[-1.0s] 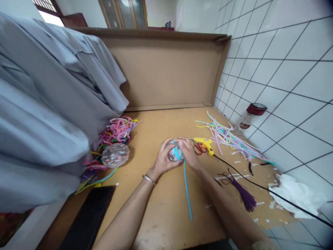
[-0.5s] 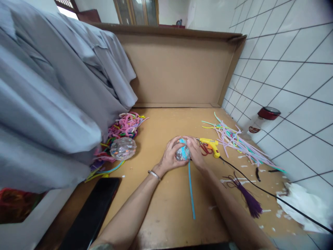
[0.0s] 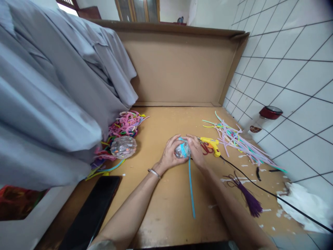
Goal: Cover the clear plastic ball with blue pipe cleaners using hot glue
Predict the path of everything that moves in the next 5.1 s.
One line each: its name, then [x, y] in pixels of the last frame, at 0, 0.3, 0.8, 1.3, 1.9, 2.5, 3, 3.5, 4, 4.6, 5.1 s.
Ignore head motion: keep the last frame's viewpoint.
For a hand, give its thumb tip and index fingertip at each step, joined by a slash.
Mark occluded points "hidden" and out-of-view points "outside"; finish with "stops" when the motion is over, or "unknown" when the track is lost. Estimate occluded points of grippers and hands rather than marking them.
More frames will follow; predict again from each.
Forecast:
yellow hot glue gun: [212, 144] [212, 144] [212, 144] [212, 144] [212, 144] [212, 144] [212, 144] [212, 144] [210, 141] [210, 139] [211, 130]
right hand: [189, 139]/[181, 140] [190, 138]/[182, 140] [185, 142]/[183, 143] [187, 144]/[182, 146] [187, 143]/[182, 144] [186, 142]/[183, 144] [186, 142]/[183, 144] [187, 142]/[183, 142] [209, 142]/[216, 142] [208, 141]/[215, 141] [209, 134]/[215, 134]

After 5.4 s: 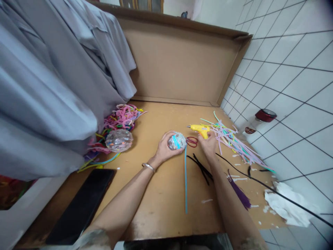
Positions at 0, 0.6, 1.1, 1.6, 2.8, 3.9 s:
yellow hot glue gun: [201, 130] [207, 140] [205, 128] [196, 133] stops
right hand: [200, 135]/[205, 134] [204, 143]/[212, 143] [199, 133]/[205, 134] [196, 138]/[200, 137] stops

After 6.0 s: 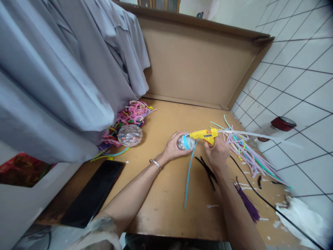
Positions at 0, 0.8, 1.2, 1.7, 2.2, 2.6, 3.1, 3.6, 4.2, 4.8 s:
yellow hot glue gun: [206, 135] [206, 135] [207, 135] [205, 135] [206, 135] [205, 135] [206, 134] [206, 135] [214, 132] [213, 141]
right hand: [208, 141]/[210, 139] [208, 142]/[209, 142] [209, 141]/[210, 141] [208, 142]/[209, 142] [209, 142]/[210, 142] [209, 142]/[210, 142] [210, 142]/[211, 143] [209, 143]/[210, 141] [210, 139]/[215, 140] [213, 143]/[216, 145]

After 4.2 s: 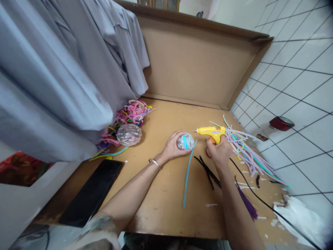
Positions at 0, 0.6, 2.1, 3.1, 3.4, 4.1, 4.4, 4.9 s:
yellow hot glue gun: [213, 132] [212, 140] [215, 142] [218, 145] stops
long blue pipe cleaner: [187, 172] [187, 172] [187, 172] [190, 173] [192, 176] [221, 174] [220, 182] [203, 180]
right hand: [210, 138]/[214, 139] [213, 143]/[215, 145] [216, 145]/[219, 147] [196, 151]/[192, 150] [196, 153]/[194, 153] [204, 143]/[203, 141] [203, 146]/[197, 139] [193, 149]/[189, 144]

